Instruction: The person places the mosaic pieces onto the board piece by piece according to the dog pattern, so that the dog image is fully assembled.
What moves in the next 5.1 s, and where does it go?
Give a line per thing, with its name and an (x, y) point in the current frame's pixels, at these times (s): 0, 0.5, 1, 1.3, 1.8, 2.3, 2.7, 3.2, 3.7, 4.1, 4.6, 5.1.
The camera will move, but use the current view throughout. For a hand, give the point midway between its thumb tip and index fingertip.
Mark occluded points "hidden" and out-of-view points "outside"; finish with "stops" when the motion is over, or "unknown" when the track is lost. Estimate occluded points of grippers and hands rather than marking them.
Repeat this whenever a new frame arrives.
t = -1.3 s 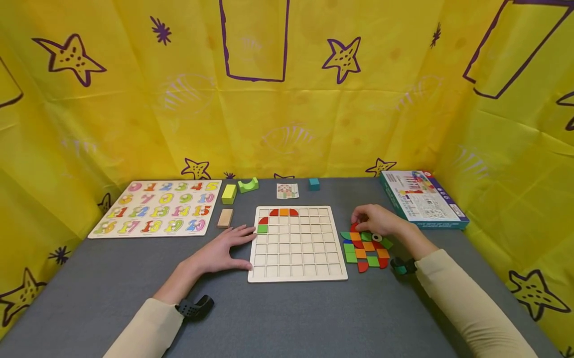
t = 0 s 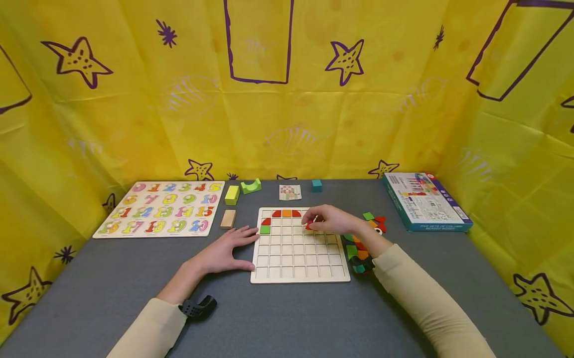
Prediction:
red quarter-circle mosaic tile: (309, 226) (287, 236) (270, 238) (266, 239) stops
right hand: (303, 228) (282, 237) (265, 238) (263, 239) (262, 241) (259, 242) (267, 235) (294, 225) (332, 219) (354, 210) (364, 212) (366, 219)

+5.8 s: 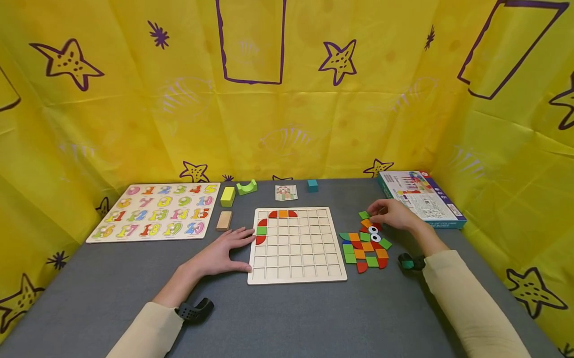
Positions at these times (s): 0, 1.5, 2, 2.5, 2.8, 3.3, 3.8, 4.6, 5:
round white eye tile: (373, 230) (354, 219) (314, 216) (290, 219) (280, 220) (274, 221) stops
right hand: (368, 217) (350, 221) (310, 216) (285, 219) (273, 219) (269, 220) (267, 222) (279, 216) (314, 216)

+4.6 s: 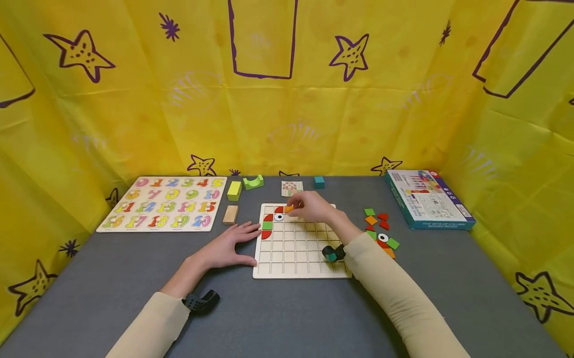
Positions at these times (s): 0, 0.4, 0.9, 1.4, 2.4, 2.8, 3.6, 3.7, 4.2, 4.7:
round white eye tile: (383, 238) (383, 238) (383, 238) (382, 237) (353, 221) (324, 214) (299, 216) stops
right hand: (285, 212) (320, 214) (362, 225) (379, 237) (350, 221) (320, 215) (296, 216) (296, 216) (296, 219) (308, 213)

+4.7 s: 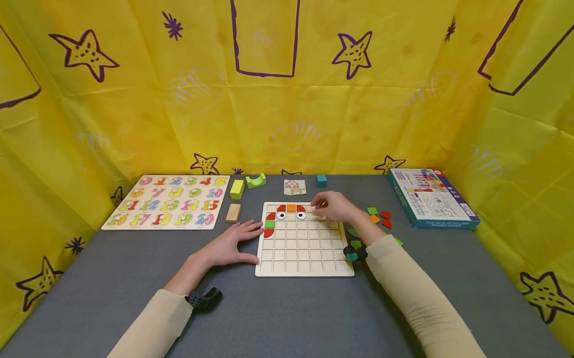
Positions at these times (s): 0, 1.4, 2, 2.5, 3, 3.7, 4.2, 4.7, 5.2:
red triangle mosaic tile: hidden (373, 219) (372, 219) (356, 217) (315, 213) (292, 216) stops
right hand: (310, 211) (371, 227) (370, 227) (353, 217) (312, 211) (286, 213) (284, 216) (286, 216) (309, 207)

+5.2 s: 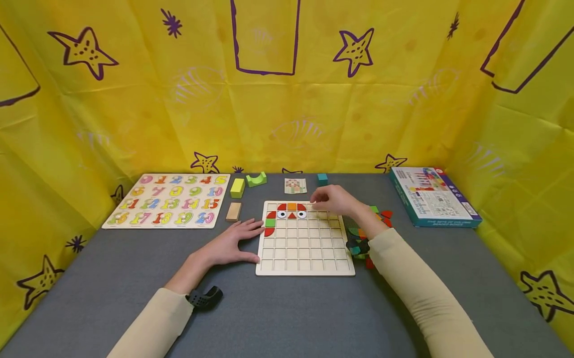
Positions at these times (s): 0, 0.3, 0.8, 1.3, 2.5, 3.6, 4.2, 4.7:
red quarter-circle mosaic tile: (387, 213) (387, 213) (387, 213) (387, 213) (387, 215) (339, 215) (309, 218) (302, 222)
right hand: (309, 206) (334, 205) (372, 205) (380, 213) (382, 217) (336, 216) (306, 218) (297, 223)

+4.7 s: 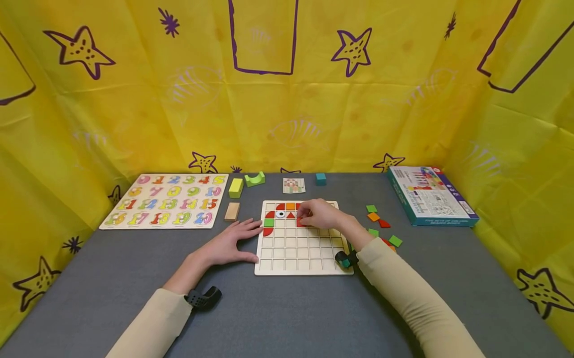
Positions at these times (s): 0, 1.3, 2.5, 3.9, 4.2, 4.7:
red quarter-circle mosaic tile: (385, 224) hidden (383, 221) (317, 230) (307, 230) (305, 231)
right hand: (295, 223) (345, 213) (379, 225) (312, 231) (302, 231) (302, 232)

